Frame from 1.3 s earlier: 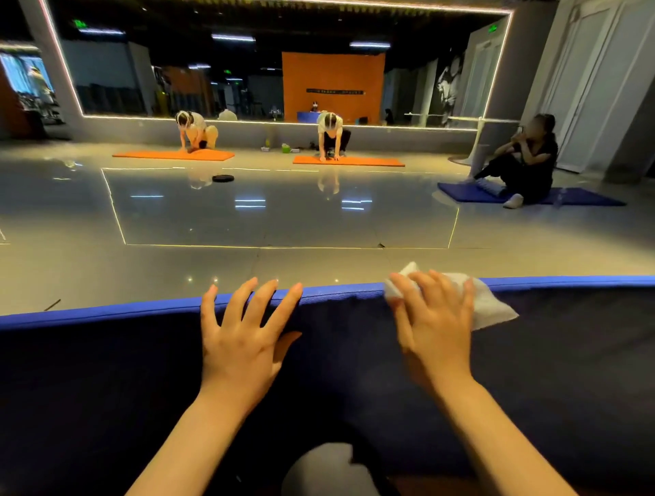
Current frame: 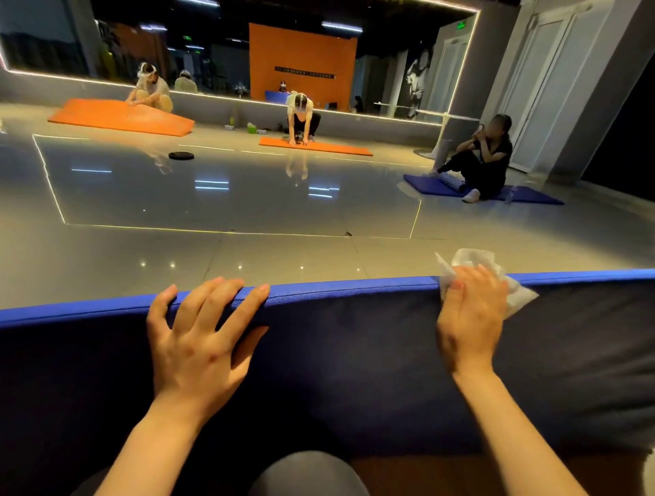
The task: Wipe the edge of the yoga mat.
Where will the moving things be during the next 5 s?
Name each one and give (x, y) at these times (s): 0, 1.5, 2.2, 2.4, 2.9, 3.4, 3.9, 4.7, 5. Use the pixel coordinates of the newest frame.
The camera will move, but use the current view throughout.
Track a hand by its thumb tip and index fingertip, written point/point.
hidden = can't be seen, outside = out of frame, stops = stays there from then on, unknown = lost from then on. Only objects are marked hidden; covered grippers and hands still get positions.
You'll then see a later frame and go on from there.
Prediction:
blue yoga mat: (327, 368) (357, 374) (437, 372) (435, 368) (399, 361) (367, 358) (352, 360) (339, 360) (321, 358)
white wet wipe: (485, 278) (498, 278) (583, 276) (565, 279) (543, 266) (403, 270) (426, 272) (390, 263) (347, 269)
left hand: (258, 314)/(258, 280) (278, 316)/(256, 276) (373, 357)/(380, 311) (374, 350)/(375, 304) (295, 333)/(291, 275) (290, 310)/(285, 268) (288, 309)/(287, 272) (280, 302)/(284, 265) (265, 312)/(268, 260)
right hand: (459, 273)/(449, 273) (480, 278)/(471, 282) (574, 279)/(560, 279) (553, 282)/(530, 281) (518, 270)/(515, 265) (363, 287)/(353, 266) (398, 275)/(389, 267) (374, 271)/(366, 274) (350, 282)/(345, 259)

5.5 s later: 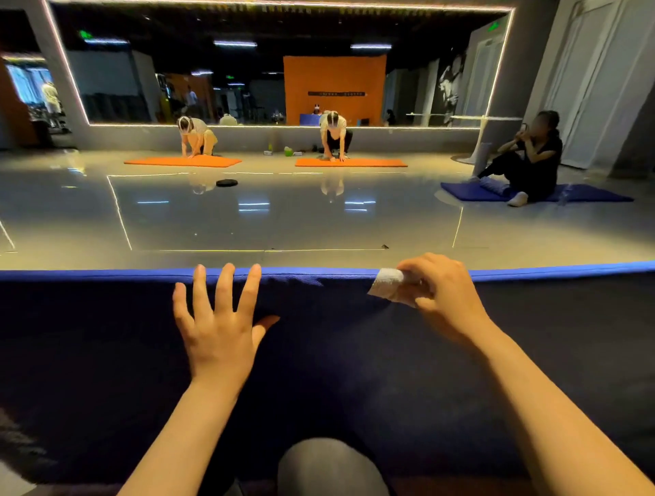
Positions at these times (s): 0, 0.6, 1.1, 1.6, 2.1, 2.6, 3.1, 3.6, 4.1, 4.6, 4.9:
blue yoga mat: (327, 368) (406, 366) (401, 359) (388, 357) (399, 350) (377, 354) (364, 359) (347, 353) (343, 356) (378, 361) (351, 358)
white wet wipe: (394, 285) (546, 270) (453, 278) (406, 269) (528, 268) (429, 265) (431, 285) (449, 262) (438, 276) (346, 289) (439, 277)
left hand: (265, 317)/(246, 266) (345, 316)/(334, 270) (333, 311)/(323, 274) (335, 303)/(326, 273) (336, 296)/(325, 268) (331, 299)/(325, 271) (335, 304)/(328, 275) (271, 314)/(255, 272) (274, 311)/(253, 281) (274, 305)/(252, 281) (271, 313)/(251, 279)
right hand: (412, 294)/(399, 278) (522, 277)/(508, 284) (454, 279)/(451, 277) (402, 277)/(399, 278) (521, 271)/(524, 265) (405, 275)/(411, 266) (379, 275)/(375, 281) (424, 264)/(419, 272) (401, 278)/(411, 256) (311, 280)/(310, 284) (404, 278)/(410, 268)

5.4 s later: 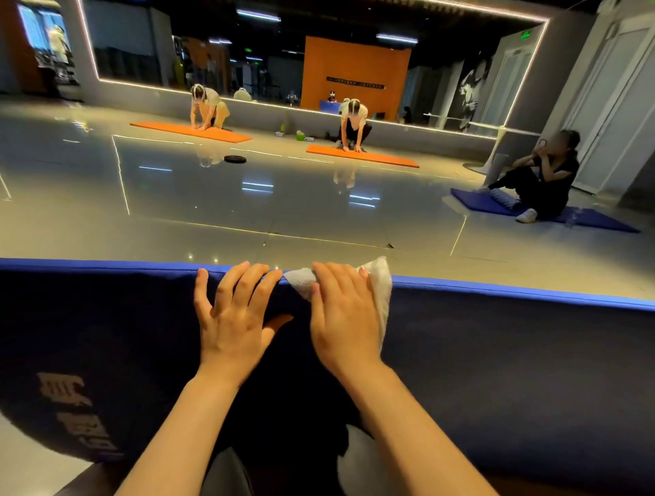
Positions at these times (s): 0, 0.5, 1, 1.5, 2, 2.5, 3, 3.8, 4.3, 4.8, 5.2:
blue yoga mat: (389, 368) (354, 367) (351, 365) (388, 382) (361, 380) (370, 363) (440, 367) (398, 355) (438, 354) (422, 344) (395, 348)
white wet wipe: (353, 284) (487, 299) (444, 285) (370, 301) (453, 300) (465, 284) (555, 290) (462, 283) (366, 285) (358, 274) (476, 282)
left hand: (281, 306)/(269, 266) (284, 307)/(269, 271) (279, 307)/(267, 270) (277, 306)/(267, 279) (276, 320)/(265, 280) (243, 280)/(214, 250) (358, 309)/(348, 271) (286, 307)/(263, 275) (265, 307)/(262, 279) (281, 276)/(275, 264) (275, 300)/(271, 281)
right hand: (318, 287)/(314, 270) (460, 279)/(447, 291) (417, 290)/(418, 273) (312, 296)/(313, 276) (435, 311)/(432, 285) (447, 290)/(448, 281) (529, 289)/(521, 281) (439, 278)/(443, 277) (337, 289)/(336, 277) (321, 269)/(320, 271) (431, 270)/(431, 282)

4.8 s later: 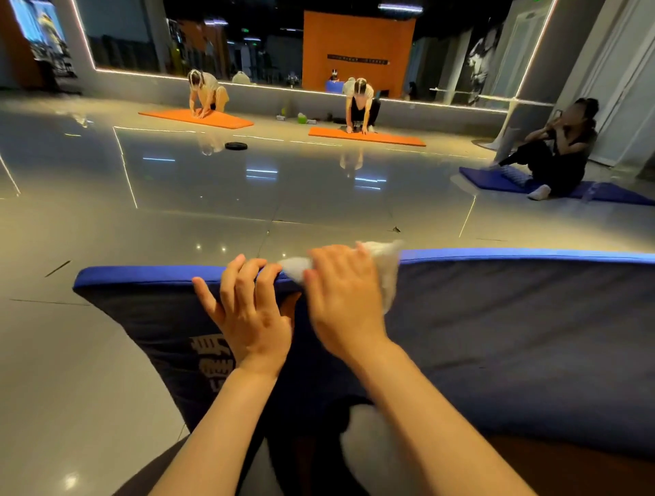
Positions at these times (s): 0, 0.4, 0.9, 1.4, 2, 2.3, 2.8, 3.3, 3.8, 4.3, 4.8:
blue yoga mat: (430, 343) (400, 347) (425, 359) (384, 352) (414, 348) (393, 357) (368, 357) (389, 365) (379, 372) (375, 374) (358, 390)
white wet wipe: (358, 268) (489, 272) (365, 302) (464, 280) (370, 269) (435, 266) (379, 255) (276, 318) (306, 308) (315, 314) (272, 341)
left hand: (276, 273)/(267, 261) (271, 298)/(265, 278) (248, 330)/(256, 293) (189, 289)/(171, 260) (155, 319)/(154, 272) (162, 319)/(146, 285) (156, 335)/(138, 304) (206, 362)/(191, 338) (185, 375)/(164, 350) (166, 388)/(133, 377) (174, 399)/(143, 391)
right hand: (318, 265)/(318, 266) (439, 261)/(439, 273) (298, 315)/(297, 290) (416, 278)/(411, 260) (325, 280)/(325, 262) (384, 267)/(385, 257) (347, 277)/(344, 251) (198, 355)/(194, 315) (230, 344)/(241, 303) (260, 351)/(249, 308) (200, 379)/(191, 322)

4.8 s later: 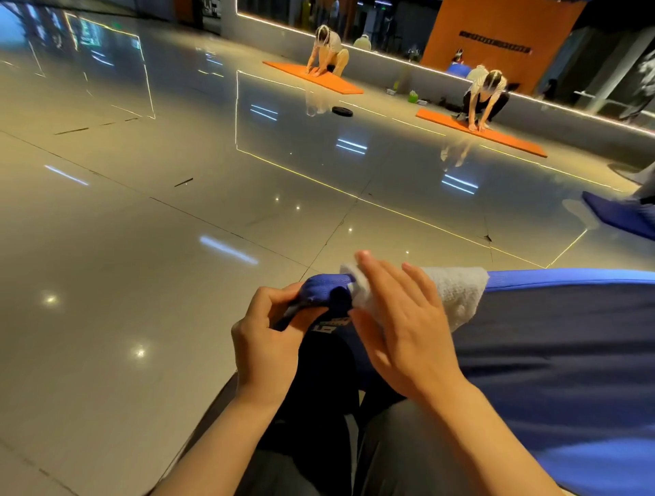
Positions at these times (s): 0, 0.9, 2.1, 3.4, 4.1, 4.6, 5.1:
blue yoga mat: (501, 363) (537, 374) (596, 383) outside outside (633, 422) (576, 425)
white wet wipe: (430, 289) (497, 302) (579, 310) outside outside outside outside
left hand: (317, 309)/(305, 292) (321, 324)/(314, 316) (456, 313)/(490, 264) (550, 334)/(555, 314) (549, 223)/(550, 227) (484, 318)/(503, 321) (501, 373)/(508, 392)
right hand: (354, 300)/(361, 249) (443, 308)/(427, 279) (487, 297)/(494, 283) outside outside outside outside

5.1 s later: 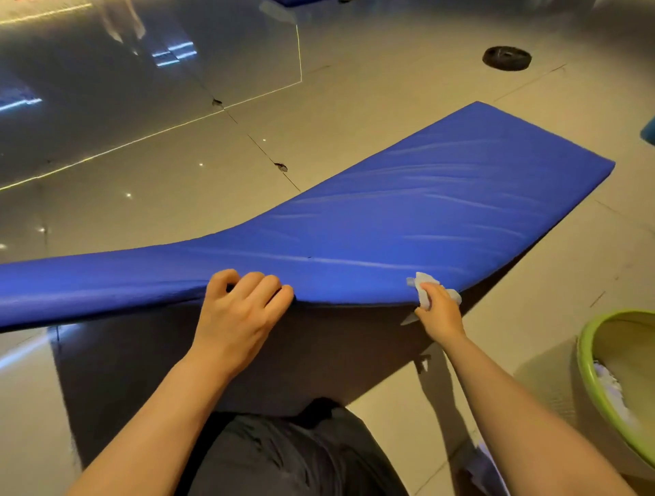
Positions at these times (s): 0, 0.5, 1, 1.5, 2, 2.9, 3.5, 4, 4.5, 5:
blue yoga mat: (343, 240) (340, 231) (313, 254) (292, 300) (299, 366) (335, 386) outside outside outside (345, 447)
white wet wipe: (430, 290) (365, 293) (345, 274) (337, 310) (197, 376) hidden outside (198, 481) outside (277, 448)
left hand: (245, 286)/(268, 291) (246, 294)/(262, 285) (191, 304)/(190, 291) outside outside (8, 413)/(30, 353) outside outside outside/(243, 448) outside/(306, 420)
right hand: (421, 311)/(415, 288) (328, 318)/(339, 281) (320, 293)/(310, 275) (316, 341)/(312, 318) (182, 373)/(166, 356) unknown

